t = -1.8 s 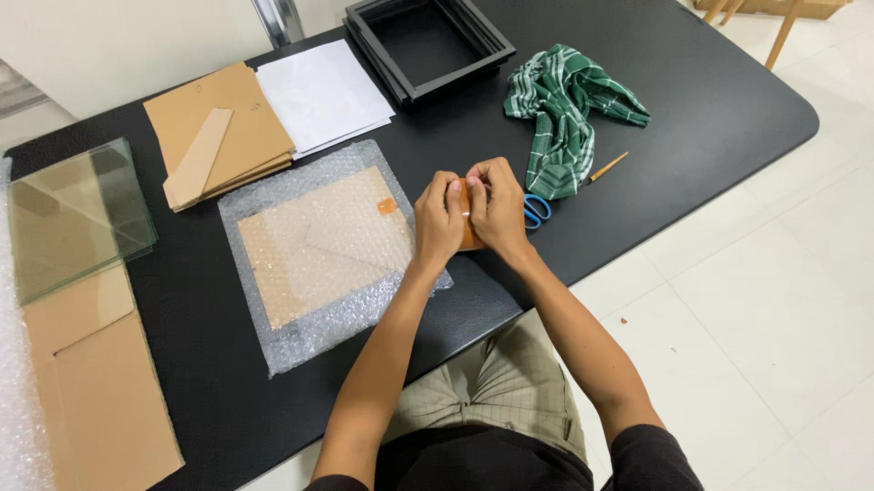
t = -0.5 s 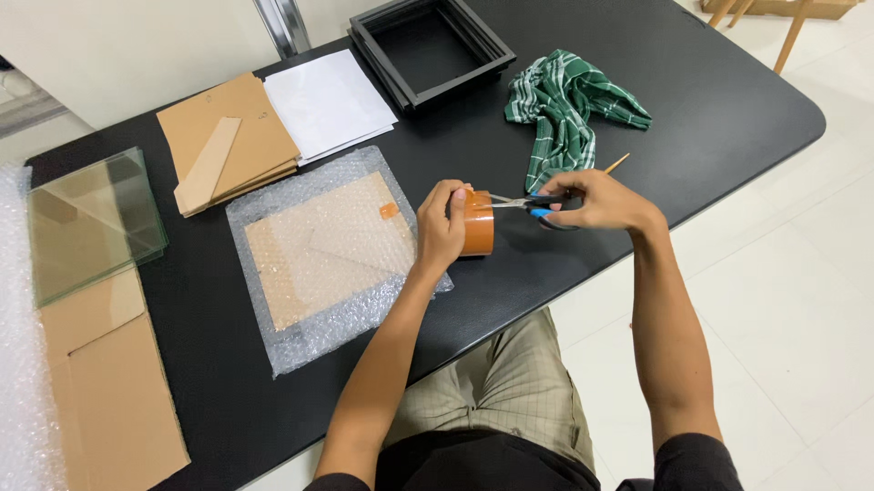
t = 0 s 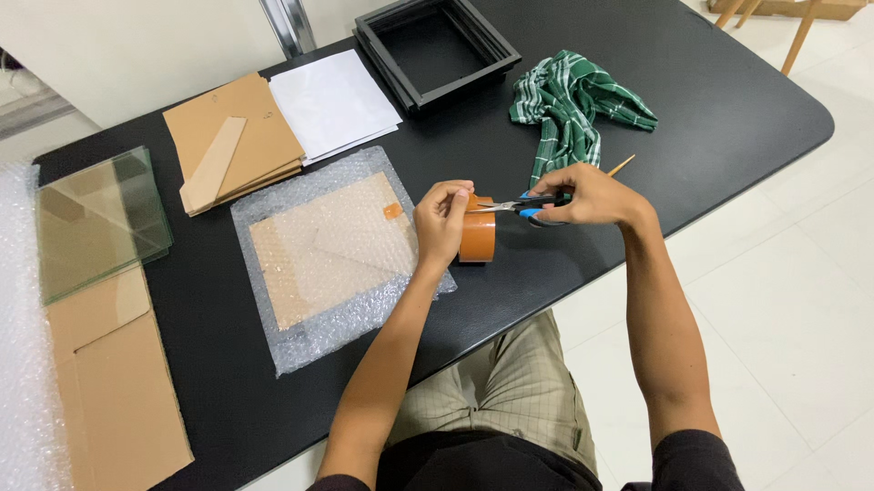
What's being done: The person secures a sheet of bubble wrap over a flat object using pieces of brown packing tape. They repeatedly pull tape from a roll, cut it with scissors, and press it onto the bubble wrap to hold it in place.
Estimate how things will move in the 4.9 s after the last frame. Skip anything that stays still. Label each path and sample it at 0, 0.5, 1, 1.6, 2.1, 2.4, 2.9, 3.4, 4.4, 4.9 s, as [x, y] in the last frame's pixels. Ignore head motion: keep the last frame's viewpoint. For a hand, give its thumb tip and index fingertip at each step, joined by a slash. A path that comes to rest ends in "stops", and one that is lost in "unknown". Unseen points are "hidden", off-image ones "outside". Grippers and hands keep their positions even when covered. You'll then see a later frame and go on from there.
brown packing tape roll: [474, 228] [475, 230] [476, 231] [472, 233] [475, 233] [473, 233] [456, 204] [469, 182] stops
small piece of brown tape: hidden hidden hidden hidden [464, 197] [456, 198] [417, 193] [390, 211] [362, 241] [359, 250]
left hand: [464, 189]/[470, 197] [460, 190]/[473, 195] [460, 193]/[472, 202] [459, 194]/[470, 204] [452, 195]/[465, 194] [454, 199]/[460, 195] [397, 204]/[412, 190] [367, 209]/[393, 206] [371, 299]/[361, 306] [365, 333]/[359, 328]
right hand: [535, 217]/[527, 203] [533, 224]/[525, 202] [551, 229]/[543, 201] [527, 232]/[519, 206] [539, 209]/[542, 193] [527, 228]/[531, 215] [447, 216]/[449, 192] [399, 208]/[393, 191] [374, 268]/[362, 237] [380, 279]/[360, 250]

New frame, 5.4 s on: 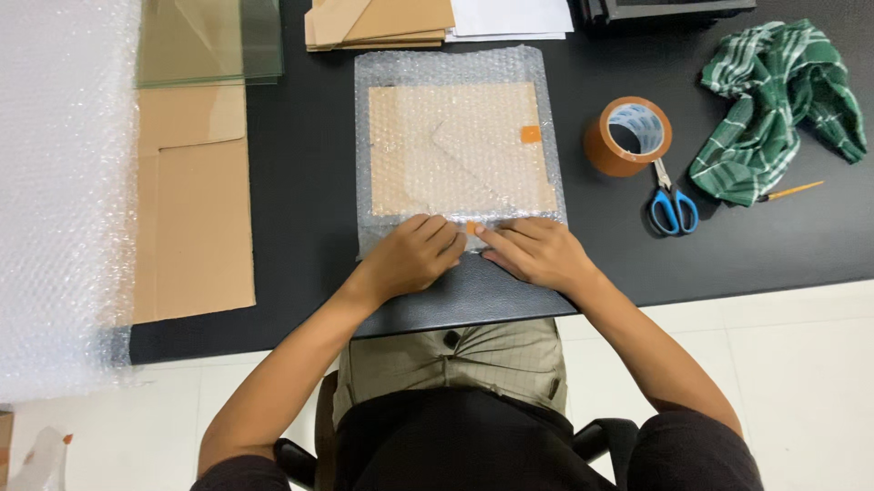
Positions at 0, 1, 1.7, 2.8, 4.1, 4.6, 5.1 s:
bubble-wrapped picture frame: [457, 151] [461, 152] [461, 144] [465, 156] [466, 190] stops
small piece of brown tape: [472, 228] [474, 225] [486, 161] [506, 190] [619, 113] [607, 116] [592, 115]
left hand: [463, 253]/[456, 239] [464, 230]/[455, 229] [460, 217]/[455, 216] [459, 67]/[454, 69] [373, 171]/[360, 157] [369, 180]/[363, 167] [366, 183]/[360, 165]
right hand: [487, 247]/[480, 232] [491, 240]/[481, 230] [489, 222]/[490, 161] [503, 225]/[510, 194] [550, 174]/[620, 118] [540, 171]/[609, 119] [542, 170]/[595, 118]

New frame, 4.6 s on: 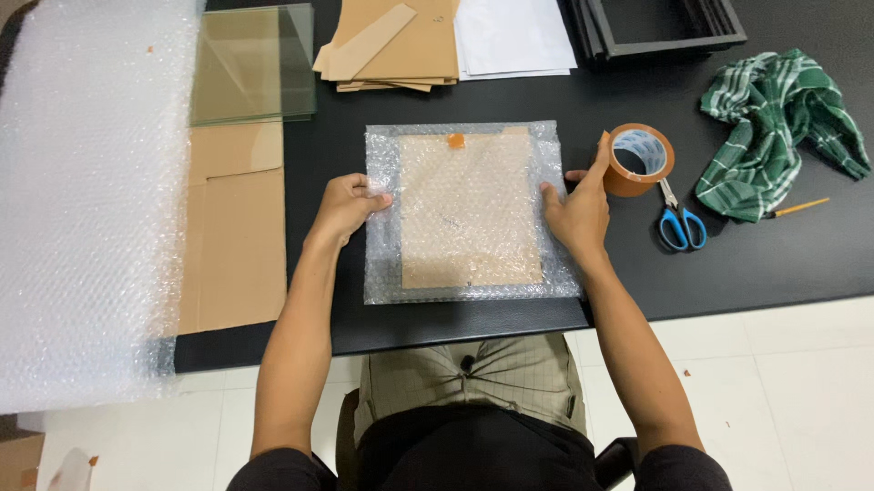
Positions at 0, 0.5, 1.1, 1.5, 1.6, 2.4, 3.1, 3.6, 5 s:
small piece of brown tape: [605, 136] [591, 136] [606, 133] [555, 128] [554, 129] [573, 103] [595, 111] [495, 84] [465, 268]
left hand: [387, 199]/[381, 189] [385, 202]/[379, 187] [394, 189]/[338, 130] [429, 195]/[405, 154] [429, 193]/[400, 154] [393, 157]/[370, 123] [391, 154]/[362, 122] [470, 304]/[474, 275] [456, 293]/[450, 280]
right hand: [546, 189]/[607, 139] [547, 188]/[594, 139] [567, 174]/[606, 132] [520, 187]/[553, 131] [519, 189]/[554, 133] [533, 162]/[570, 106] [562, 158]/[590, 112] [494, 138]/[493, 85] [483, 293]/[472, 278]

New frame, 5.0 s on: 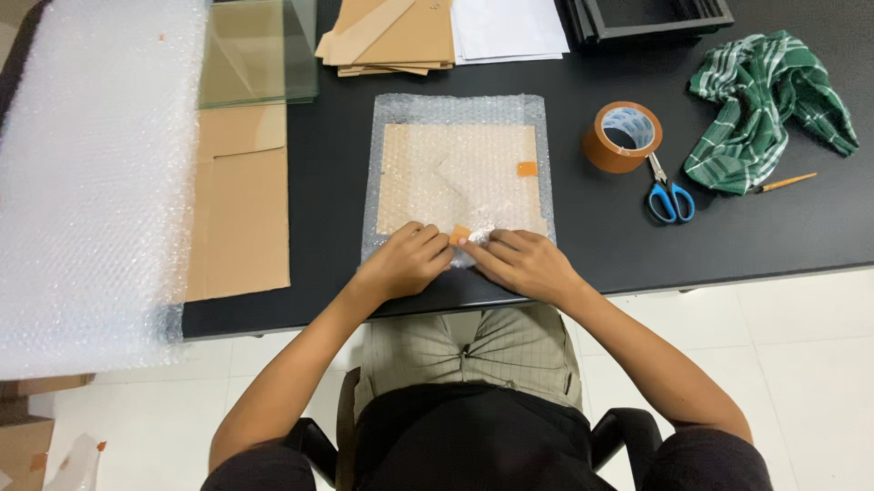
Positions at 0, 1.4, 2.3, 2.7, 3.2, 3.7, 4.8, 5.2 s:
bubble-wrapped picture frame: [459, 180] [460, 165] [457, 158] stops
small piece of brown tape: [460, 235] [474, 181] [472, 186] [475, 175] [471, 172] [498, 197] [488, 209] [461, 216]
left hand: [453, 264]/[447, 251] [461, 229]/[457, 222] [461, 225]/[459, 222] [460, 224]/[457, 225] [461, 223]/[465, 218] [465, 224]/[459, 226] [459, 219]/[462, 221] [457, 218]/[458, 224]
right hand: [478, 259]/[467, 244] [479, 232]/[475, 180] [475, 234]/[473, 189] [478, 230]/[476, 180] [474, 224]/[472, 177] [492, 201]/[492, 192] [496, 205]/[494, 202] [469, 212]/[466, 207]

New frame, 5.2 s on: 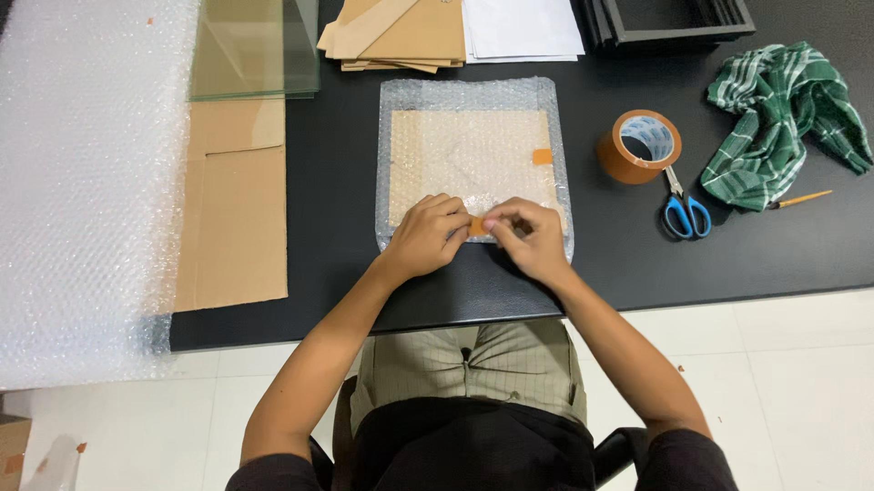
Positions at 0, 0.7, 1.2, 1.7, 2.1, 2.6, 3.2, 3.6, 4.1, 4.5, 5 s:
left hand: [471, 227]/[471, 233] [474, 227]/[475, 230] [471, 226]/[474, 229] [469, 225]/[470, 219] [472, 225]/[472, 225] [477, 232]/[476, 216] [474, 220]/[473, 220] [470, 226]/[465, 219] [466, 238]/[465, 208] [426, 242]/[428, 221] [417, 221]/[410, 214]
right hand: [485, 221]/[483, 216] [493, 217]/[497, 201] [483, 227]/[480, 221] [485, 227]/[481, 221] [484, 225]/[482, 214] [484, 227]/[486, 226] [482, 215]/[482, 218] [502, 204]/[496, 203] [491, 235]/[488, 217] [515, 240]/[506, 222] [531, 249]/[537, 222]

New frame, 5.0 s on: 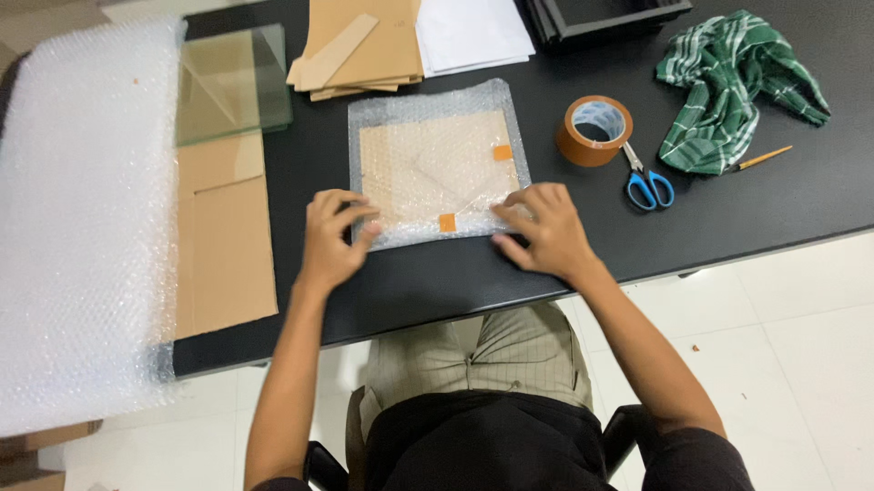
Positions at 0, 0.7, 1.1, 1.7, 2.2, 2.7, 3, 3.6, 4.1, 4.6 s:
brown packing tape roll: [594, 130] [592, 130] [569, 133] [457, 122] [427, 120] [430, 121] [427, 126] stops
left hand: [383, 224]/[377, 220] [504, 201]/[501, 192] [548, 171]/[543, 131] [454, 144]/[450, 120] [422, 144]/[427, 115] [423, 142]/[414, 112] [428, 147]/[409, 107] [434, 151]/[416, 113] stops
right hand: [491, 236]/[494, 211] [562, 160]/[572, 131] [576, 157]/[585, 145] [464, 134]/[489, 77] [434, 138]/[446, 87] [436, 137]/[443, 95] [443, 135]/[439, 113] [445, 138]/[438, 118] [444, 138]/[439, 121] [445, 140]/[443, 133]

